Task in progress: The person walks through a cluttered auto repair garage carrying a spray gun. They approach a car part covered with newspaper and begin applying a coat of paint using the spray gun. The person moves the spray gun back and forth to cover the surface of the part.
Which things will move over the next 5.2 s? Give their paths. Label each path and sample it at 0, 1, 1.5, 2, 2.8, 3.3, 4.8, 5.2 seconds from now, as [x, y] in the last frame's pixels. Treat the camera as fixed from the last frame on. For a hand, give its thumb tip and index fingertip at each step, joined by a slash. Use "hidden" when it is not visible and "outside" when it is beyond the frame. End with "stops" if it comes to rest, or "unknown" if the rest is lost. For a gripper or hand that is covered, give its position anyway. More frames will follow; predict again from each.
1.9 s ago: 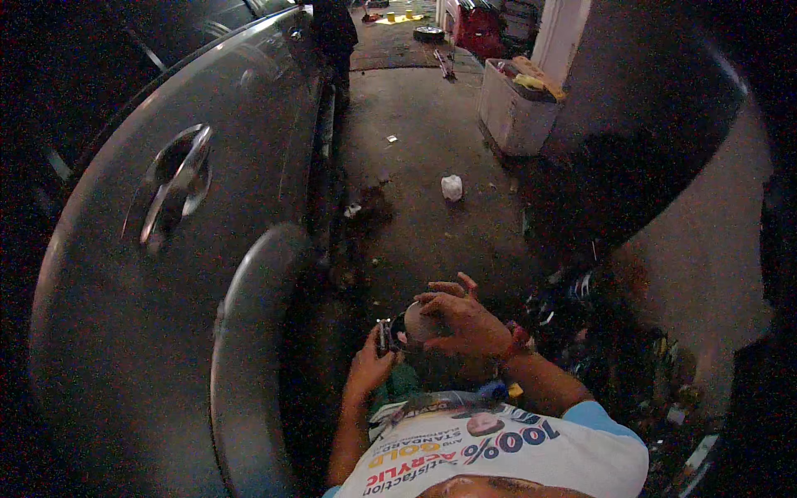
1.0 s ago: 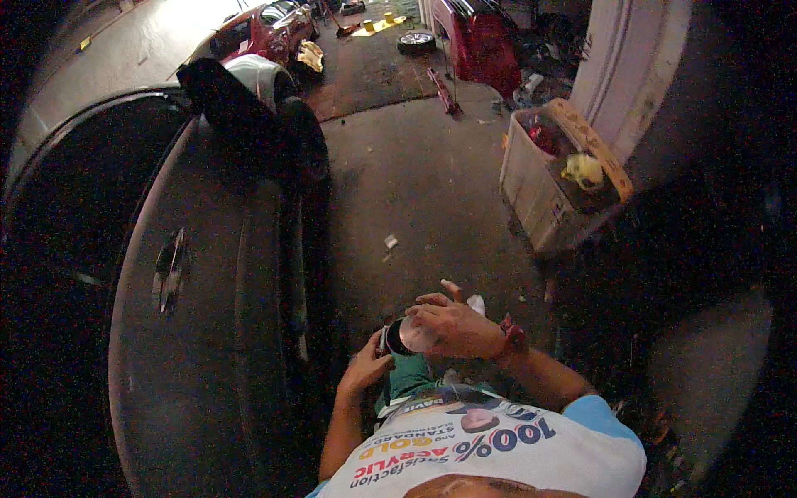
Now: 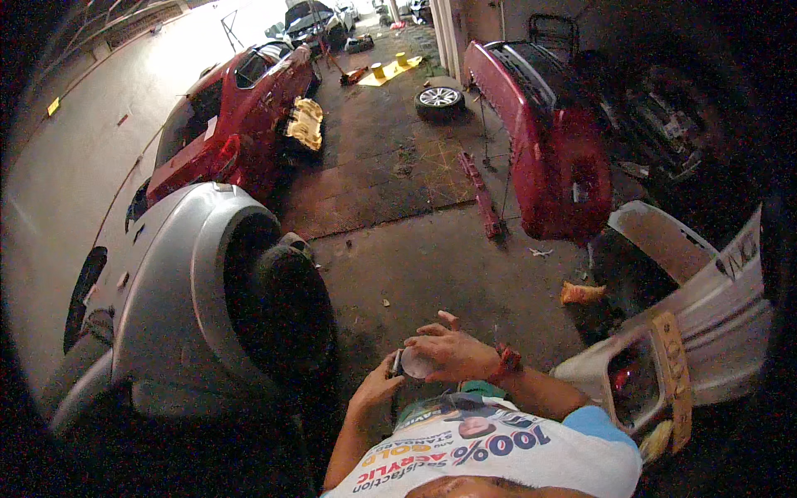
metal paint spray gun: [408, 364] [346, 124] [329, 79] [323, 72] [320, 91] [323, 70] [356, 37] [361, 35]
left hand: [404, 378]/[399, 348] [349, 134]/[347, 132] [332, 88]/[329, 88] [324, 72]/[324, 73] [323, 89]/[323, 92] [323, 69]/[322, 71] [356, 37]/[355, 38] [362, 33]/[360, 36]
right hand: [430, 377]/[410, 351] [358, 116]/[348, 108] [332, 76]/[329, 63] [354, 70]/[362, 64] [360, 41]/[363, 39] [381, 62]/[387, 64] [395, 40]/[398, 42] [394, 15]/[396, 15]

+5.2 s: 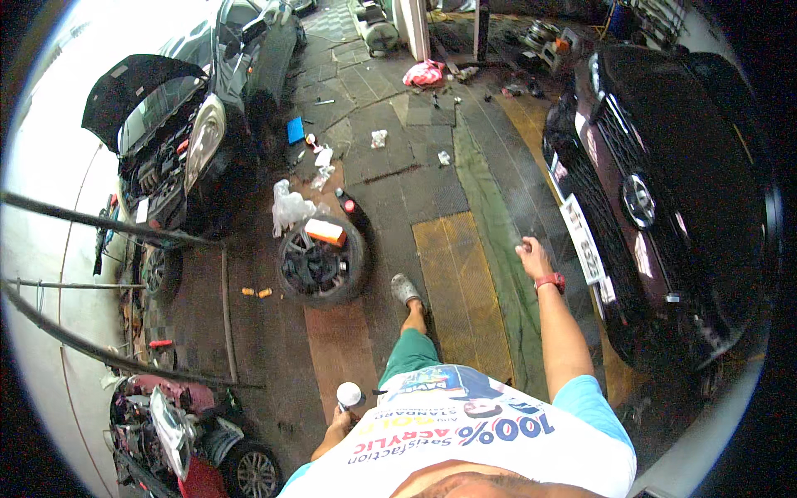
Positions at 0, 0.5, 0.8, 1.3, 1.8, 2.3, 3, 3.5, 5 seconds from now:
metal paint spray gun: [349, 400] [322, 257] [317, 196] [334, 138] [308, 71] [305, 65] [286, 42] [283, 31] outside
left hand: [354, 411]/[345, 398] [319, 259]/[311, 249] [324, 199]/[315, 196] [336, 138]/[330, 142] [308, 70]/[306, 73] [309, 63]/[306, 67] [287, 41]/[285, 43] [286, 29]/[284, 33] outside
right hand: [516, 252]/[524, 244] [486, 252]/[495, 260] [489, 187]/[501, 197] [394, 48]/[398, 47] [417, 65]/[426, 68] [372, 21]/[378, 22] [335, 4]/[339, 7] [361, 8]/[362, 12] [345, 5]/[347, 6]

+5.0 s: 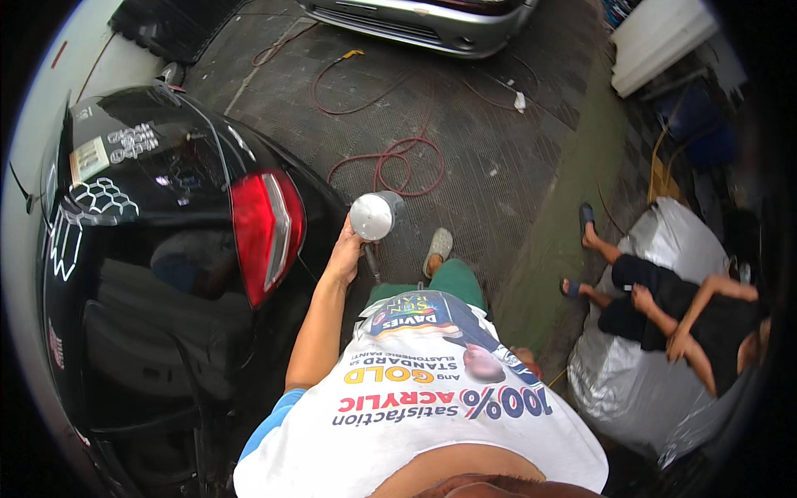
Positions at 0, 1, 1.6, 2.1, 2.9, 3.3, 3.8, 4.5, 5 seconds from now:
metal paint spray gun: [374, 222] [242, 75] [225, 68] [246, 81] [205, 44] [185, 32] [195, 2] outside outside
yellow air blow gun: [352, 54] [352, 54] [352, 54] [355, 57] [262, 25] [240, 8] outside outside outside
red air hose: [396, 162] [396, 162] [396, 162] [327, 100] [278, 28] [248, 13] outside outside outside
left hand: [369, 232]/[367, 208] [247, 75]/[248, 78] [230, 64]/[232, 68] [247, 76]/[251, 81] [207, 41]/[209, 44] [188, 32]/[189, 33] [198, 2]/[197, 4] outside outside
right hand: [505, 347]/[507, 348] [415, 89]/[427, 89] [322, 67]/[333, 67] [332, 78]/[348, 80] [275, 29]/[277, 31] [245, 13]/[248, 14] outside outside outside

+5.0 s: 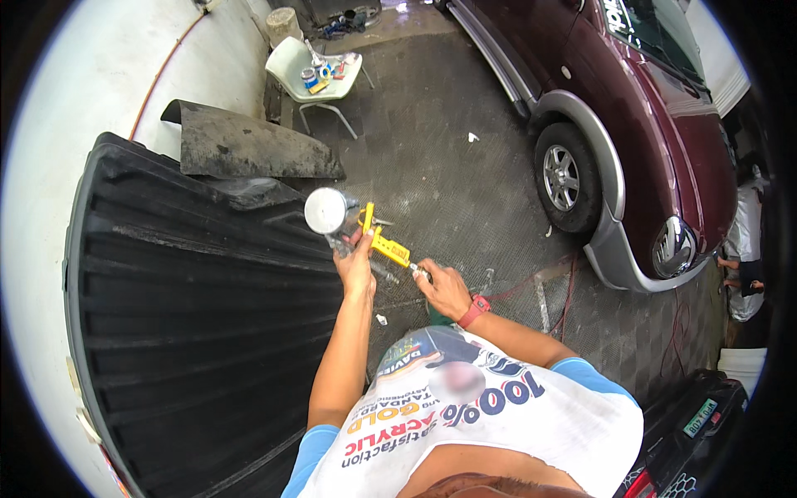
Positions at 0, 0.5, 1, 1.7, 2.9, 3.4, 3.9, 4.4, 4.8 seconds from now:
metal paint spray gun: [334, 222] [285, 141] [301, 117] [310, 104] [372, 41] [399, 6] outside [413, 0] [441, 51]
yellow air blow gun: [384, 244] [325, 149] [336, 114] [333, 97] [319, 93] stops
red air hose: [529, 286] [559, 248] [554, 233] [485, 217] [371, 103] [385, 78] [389, 113] [371, 152] [357, 193]
left hand: [371, 230]/[352, 225] [313, 143]/[301, 147] [323, 113]/[317, 120] [325, 100]/[322, 105] [377, 49]/[374, 51] [393, 8]/[398, 20] outside outside/[411, 7] [440, 53]/[436, 62]
right hand: [418, 273]/[423, 269] [420, 167]/[427, 173] [476, 150]/[479, 159] [460, 133]/[474, 142] [385, 29]/[390, 41] [416, 61]/[411, 77] [494, 230]/[493, 235] [391, 319]/[390, 316] [154, 294]/[148, 295]

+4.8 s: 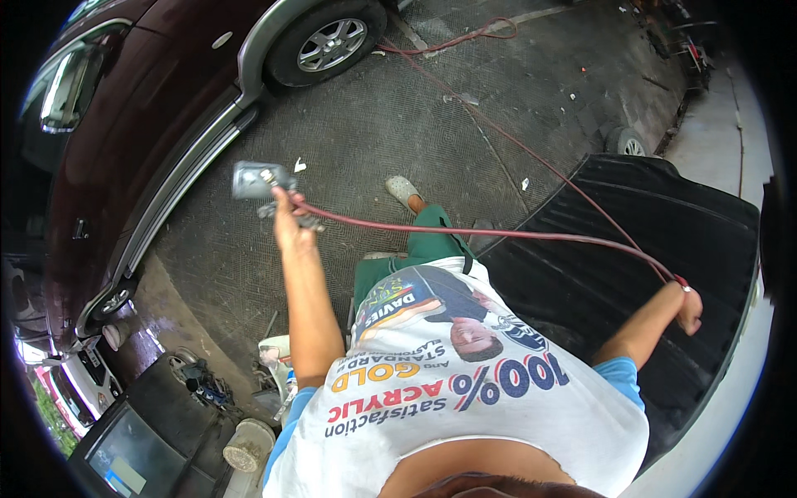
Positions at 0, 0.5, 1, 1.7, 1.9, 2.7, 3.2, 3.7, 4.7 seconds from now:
metal paint spray gun: [264, 190] [203, 266] [171, 341] [145, 310] [138, 323] [137, 406] [115, 407] [100, 397] [85, 399]
red air hose: [486, 233] [398, 268] [240, 280] [173, 295] [151, 307] [123, 358] [107, 381] [100, 381] [87, 384]
left hand: [271, 190]/[287, 194] [215, 262]/[227, 261] [172, 336]/[181, 331] [150, 302]/[155, 302] [143, 324]/[149, 320] [139, 404]/[141, 397] [115, 405]/[117, 398] [101, 396]/[102, 391] [85, 397]/[86, 393]
right hand: [693, 313]/[693, 319] [672, 254]/[675, 252] [325, 181]/[333, 160] [145, 313]/[154, 310] [129, 313]/[137, 311] [123, 362]/[124, 358] [107, 385]/[110, 382] [100, 384]/[101, 381] [86, 385]/[88, 384]

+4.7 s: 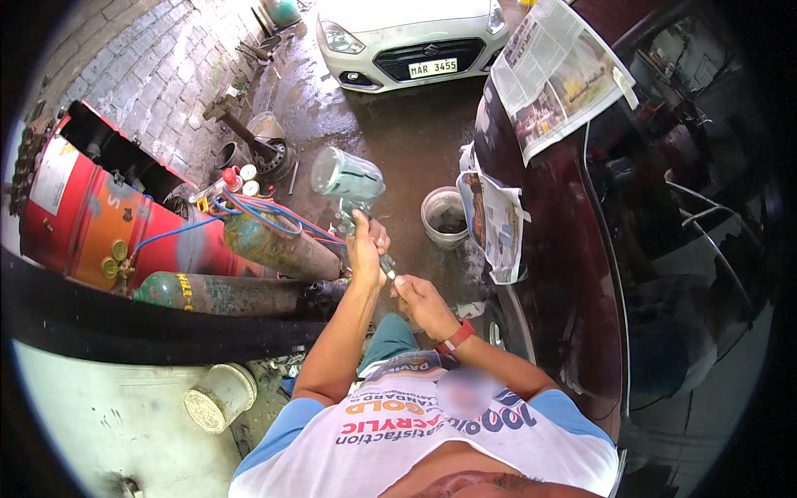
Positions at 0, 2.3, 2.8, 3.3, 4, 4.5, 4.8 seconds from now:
metal paint spray gun: [349, 192] [418, 81] [409, 75] [382, 86] [346, 100] [336, 122] [336, 126]
red air hose: [398, 283] hidden hidden [348, 102] [316, 104] [298, 122] [298, 123]
right hand: [399, 281]/[398, 296] [401, 84]/[411, 87] [392, 75]/[405, 80] [367, 80]/[378, 90] [337, 91]/[350, 100] [332, 110]/[341, 119] [332, 113]/[341, 124]

